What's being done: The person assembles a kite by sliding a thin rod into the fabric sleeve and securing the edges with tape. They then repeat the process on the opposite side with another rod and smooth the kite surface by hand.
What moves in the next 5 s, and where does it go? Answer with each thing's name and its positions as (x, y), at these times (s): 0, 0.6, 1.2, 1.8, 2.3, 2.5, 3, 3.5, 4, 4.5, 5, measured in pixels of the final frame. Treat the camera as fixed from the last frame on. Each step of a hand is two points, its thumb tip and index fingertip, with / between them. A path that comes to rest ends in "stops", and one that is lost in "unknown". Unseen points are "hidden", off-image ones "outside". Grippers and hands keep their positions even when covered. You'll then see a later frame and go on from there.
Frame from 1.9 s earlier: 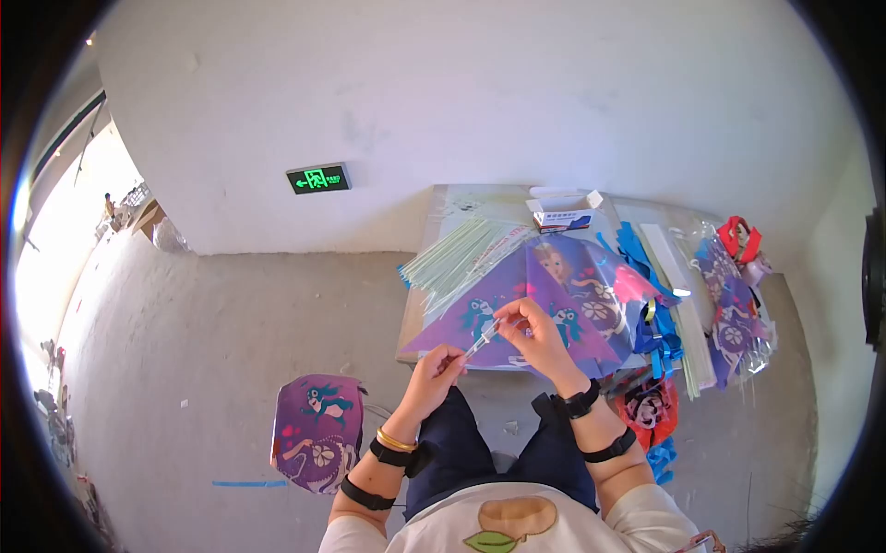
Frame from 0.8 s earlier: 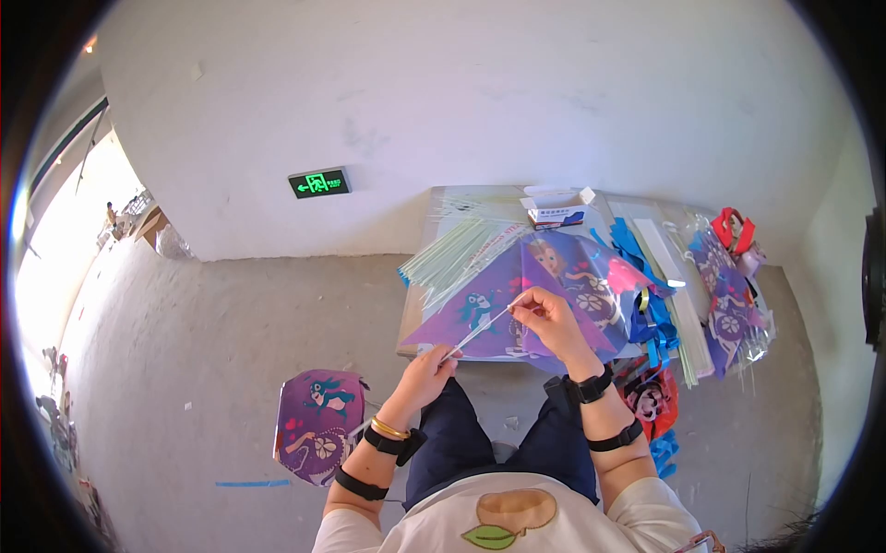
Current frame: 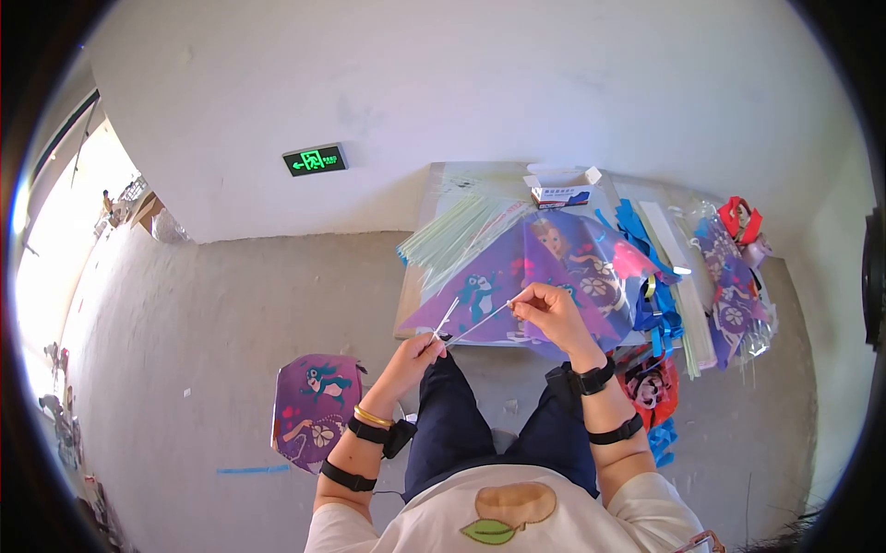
thin white rod with connector: (473, 328) (472, 310) (486, 259) (465, 257) hidden hidden hidden hidden hidden hidden hidden
small bunch of thin white rods: (432, 339) (442, 319) (390, 323) (417, 304) (439, 319) (447, 320) (456, 327) (461, 328) (468, 327) (466, 303) (470, 307)
left hand: (441, 343)/(441, 356) (450, 320)/(454, 330) (404, 329)/(397, 323) (418, 317)/(423, 312) (440, 326)/(442, 321) (434, 336)/(434, 333) (440, 344)/(435, 341) (446, 342)/(443, 338) (449, 339)/(446, 337) (443, 325)/(441, 326) (452, 328)/(450, 331)
right hand: (518, 304)/(515, 304) (465, 323)/(462, 323) (497, 257)/(496, 260) (473, 259)/(468, 262) (469, 282)/(464, 286) (492, 276)/(488, 282) (507, 291)/(506, 299) (510, 299)/(514, 297) (501, 310)/(506, 306) (532, 293)/(536, 285) (523, 281)/(524, 279)

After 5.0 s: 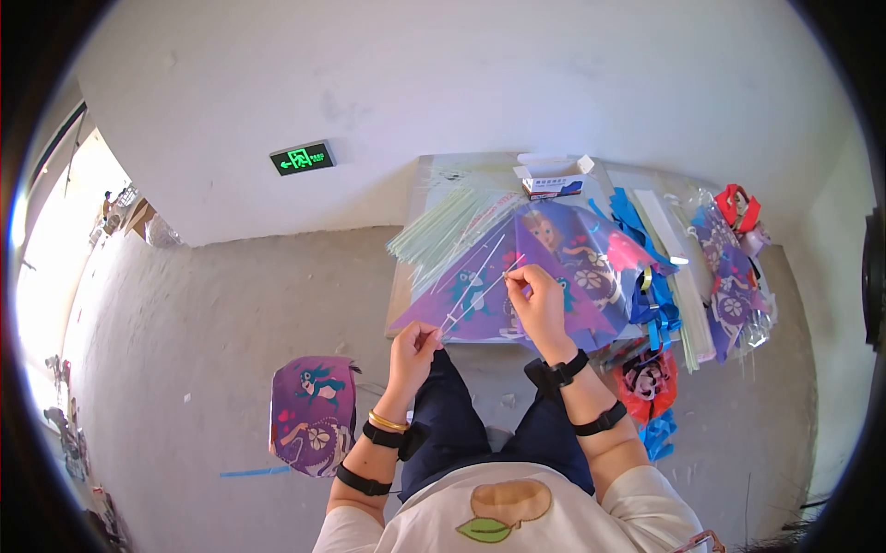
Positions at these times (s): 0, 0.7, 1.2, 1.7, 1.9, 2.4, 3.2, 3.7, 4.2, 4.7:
small bunch of thin white rods: (455, 311) (449, 301) (475, 233) (488, 226) (481, 238) hidden hidden hidden hidden hidden
left hand: (438, 331)/(437, 335) (434, 325)/(435, 328) (445, 274)/(443, 271) (458, 265)/(455, 250) (457, 300)/(453, 285) (439, 365)/(433, 347) (497, 371)/(477, 325) (470, 358)/(459, 318) (457, 343)/(444, 301) (508, 335)/(498, 300)
right hand: (510, 282)/(511, 280) (488, 336)/(490, 331) (550, 330)/(548, 330) (554, 326)/(552, 326) (558, 331)/(557, 331) (592, 362)/(594, 364) (588, 369)/(589, 342) (594, 352)/(565, 350) (613, 340)/(595, 337) (603, 318)/(597, 316)

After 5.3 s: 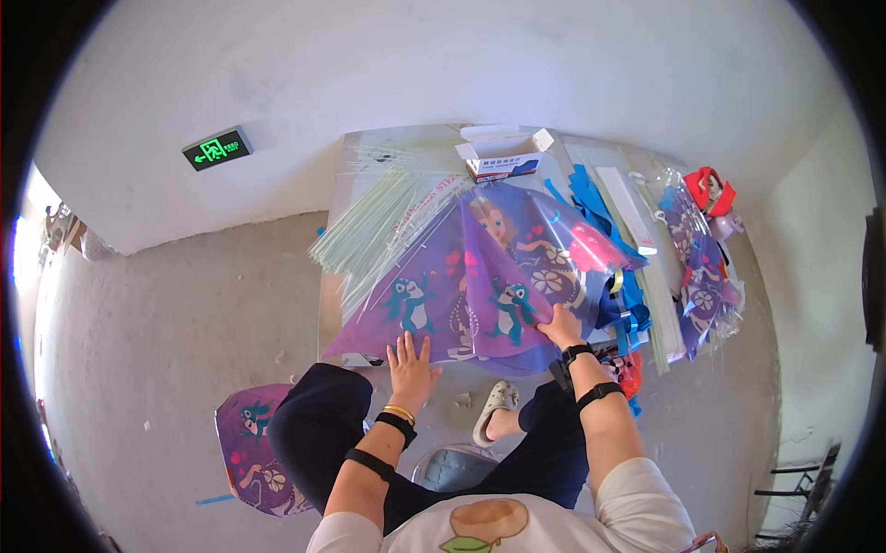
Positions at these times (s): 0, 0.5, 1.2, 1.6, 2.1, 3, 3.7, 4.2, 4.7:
thin white rod with connector: hidden hidden hidden hidden (428, 280) (398, 296) (390, 289) stops
left hand: (438, 368)/(425, 337) (421, 317)/(441, 319) (418, 329)/(404, 311) (380, 318)/(362, 298) (424, 369)/(413, 343) (411, 359)/(397, 327) (408, 358)/(390, 326) (397, 351)/(376, 322) (396, 351)/(375, 322)
right hand: (539, 325)/(554, 311) (485, 347)/(488, 339) (511, 322)/(512, 309) (443, 329)/(438, 306) (439, 288)/(436, 279) (409, 286)/(414, 284) (401, 278)/(406, 278) stops

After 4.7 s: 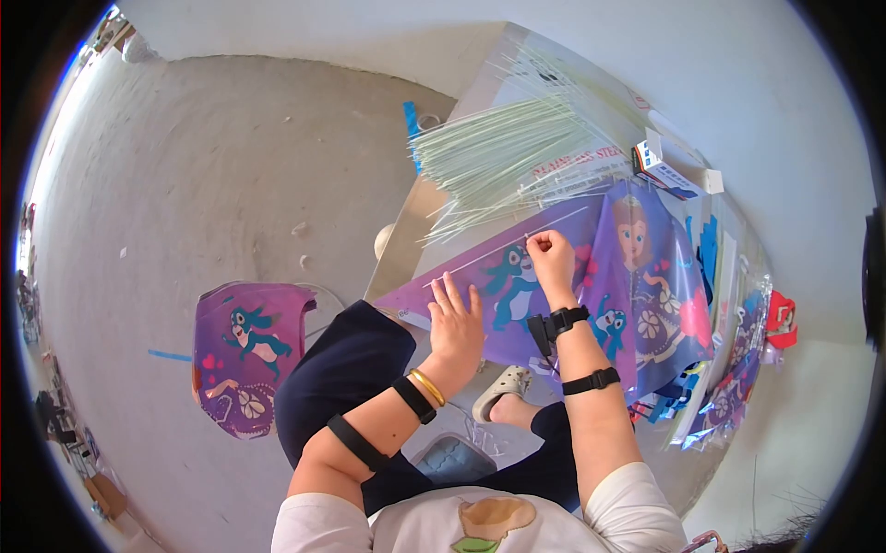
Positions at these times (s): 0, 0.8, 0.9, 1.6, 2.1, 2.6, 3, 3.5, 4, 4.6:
thin white rod with connector: (508, 245) (509, 243) (508, 245) (509, 245) (507, 245) (507, 246) (507, 245) (507, 243) (523, 227) (523, 227)

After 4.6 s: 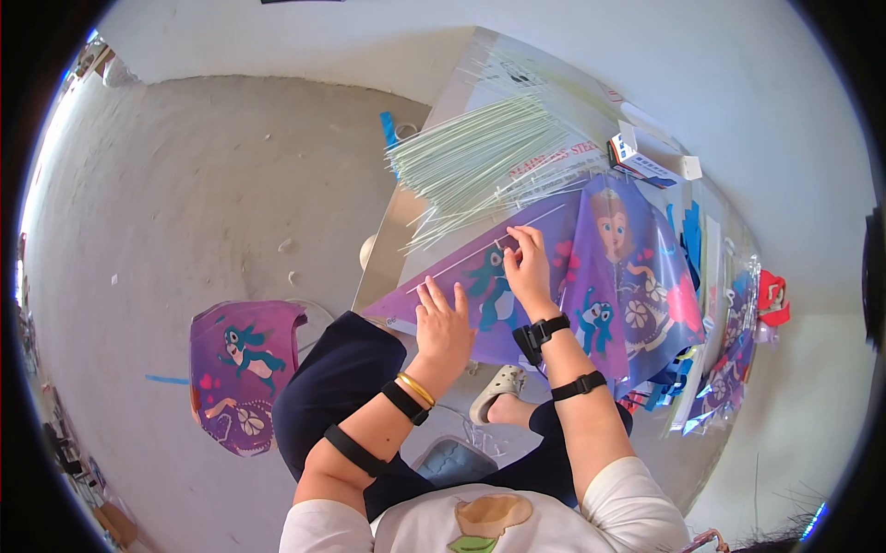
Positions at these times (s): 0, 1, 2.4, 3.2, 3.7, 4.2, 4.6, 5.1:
strip of clear tape: hidden (688, 372) (675, 437) (663, 440) (660, 450) (651, 451) (651, 453) (643, 457)
left hand: (470, 332)/(456, 285) (514, 398)/(524, 355) (657, 401)/(675, 394) (653, 402)/(678, 395) (649, 402)/(676, 395) (669, 406)/(693, 398) (672, 390)/(666, 392) (666, 394)/(661, 394)
right hand: (508, 250)/(510, 229) (688, 385)/(689, 381) (658, 481)/(656, 482) (647, 485)/(645, 485) (644, 503)/(643, 504) (632, 509)/(631, 510) (628, 508)/(626, 508) (623, 511)/(621, 511)

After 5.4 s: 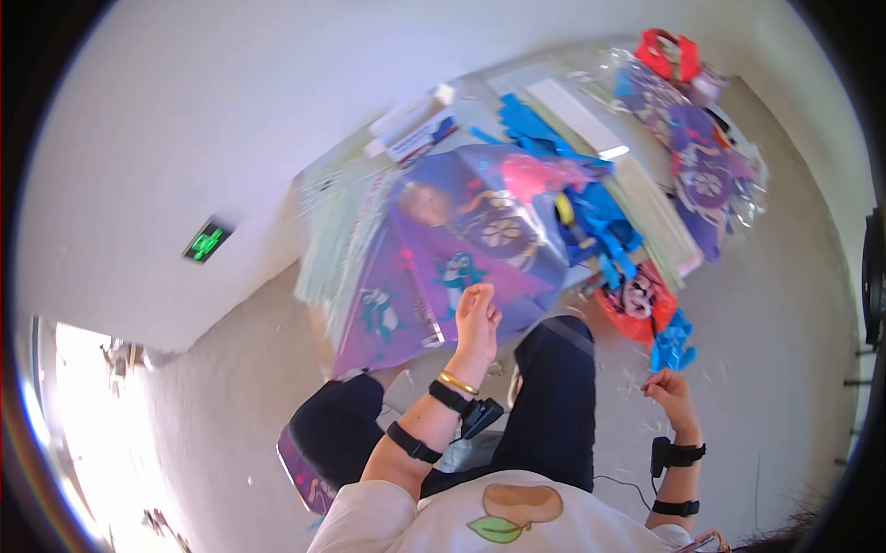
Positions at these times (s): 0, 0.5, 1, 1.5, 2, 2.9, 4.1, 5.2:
strip of clear tape: (569, 336) (412, 362) (342, 323) (341, 292) (352, 289) (355, 289) (356, 290) (341, 299)
left hand: (490, 288)/(486, 289) (349, 386)/(350, 389) (320, 378)/(324, 383) (325, 352)/(326, 356) (331, 345)/(334, 347) (334, 345)/(337, 345) stops
right hand: (648, 387)/(649, 386) (500, 325)/(497, 320) (382, 252)/(383, 249) (366, 226)/(368, 225) (377, 225)/(378, 224) (381, 225)/(382, 223) (381, 225)/(380, 223) (351, 256)/(347, 256)

